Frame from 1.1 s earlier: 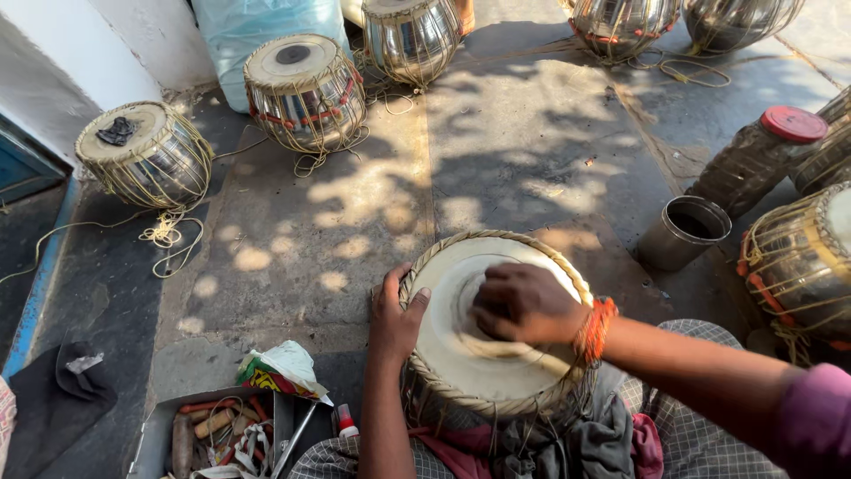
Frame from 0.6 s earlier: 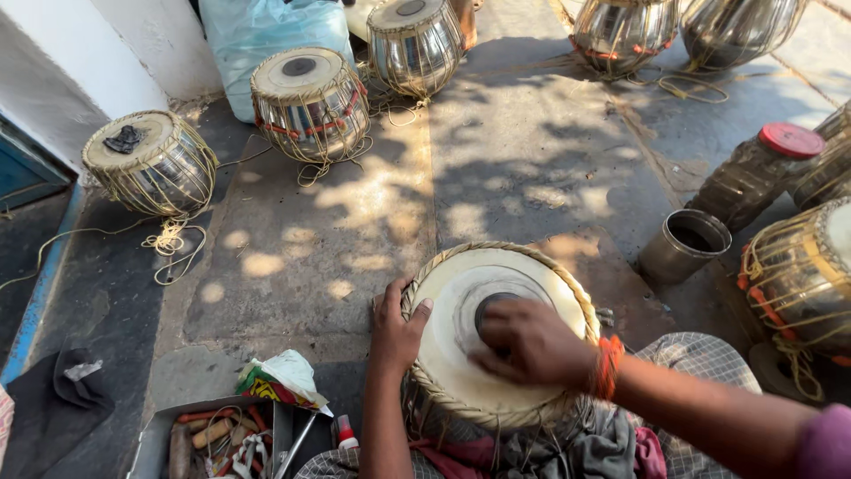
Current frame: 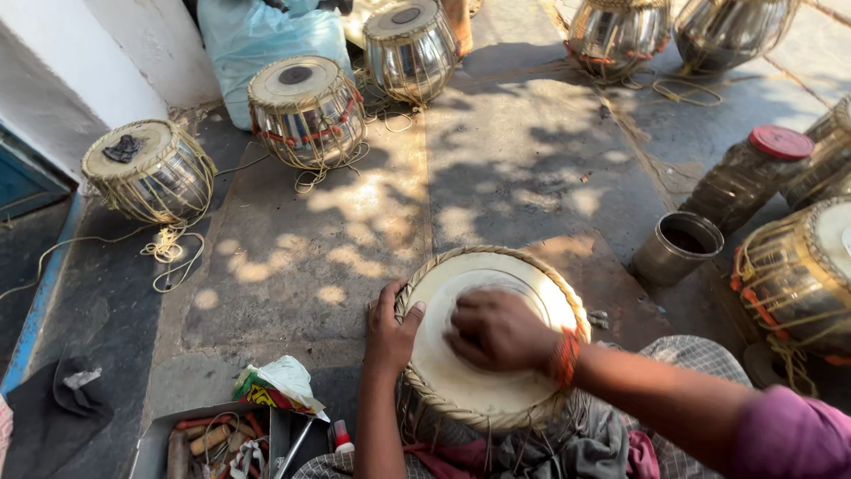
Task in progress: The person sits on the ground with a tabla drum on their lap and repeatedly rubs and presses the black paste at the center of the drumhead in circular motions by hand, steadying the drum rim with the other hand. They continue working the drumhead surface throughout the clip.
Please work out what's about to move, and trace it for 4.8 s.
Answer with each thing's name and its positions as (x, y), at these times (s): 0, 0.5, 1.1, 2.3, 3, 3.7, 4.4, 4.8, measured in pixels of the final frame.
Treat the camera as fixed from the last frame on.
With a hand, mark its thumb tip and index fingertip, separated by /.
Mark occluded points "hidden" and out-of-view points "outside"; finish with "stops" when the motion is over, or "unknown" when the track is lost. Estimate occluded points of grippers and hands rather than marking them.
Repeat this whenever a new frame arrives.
right hand: (450, 337)/(472, 333) (432, 310)/(457, 307) (433, 365)/(463, 358) (433, 306)/(462, 303) (451, 403)/(484, 393) (445, 289)/(468, 287) (469, 386)/(500, 377) (474, 348)/(501, 342)

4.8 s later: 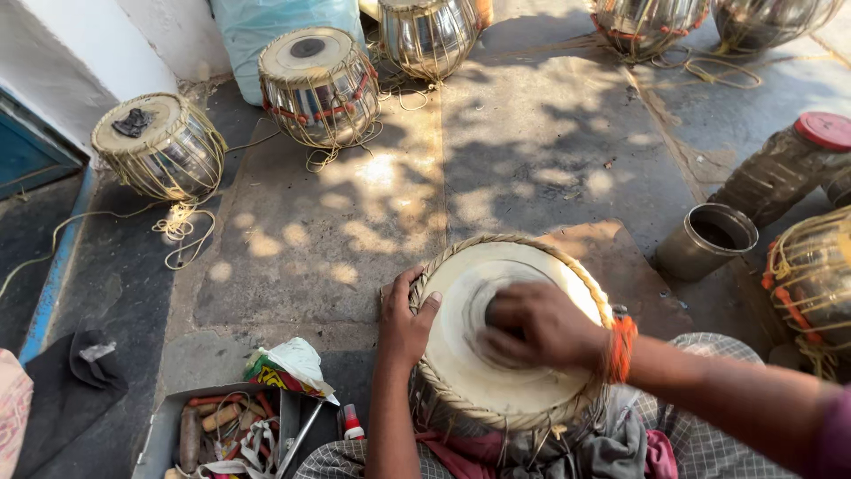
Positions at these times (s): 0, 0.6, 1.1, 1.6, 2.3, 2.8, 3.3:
left hand: (438, 294)/(420, 267) (438, 294)/(421, 270) (423, 279)/(427, 267) (394, 273)/(401, 285) (442, 300)/(423, 269) stops
right hand: (487, 339)/(516, 334) (455, 392)/(485, 381) (439, 379)/(456, 367) (448, 339)/(463, 334) (460, 278)/(482, 276) (466, 289)/(488, 288) (478, 315)/(502, 313)

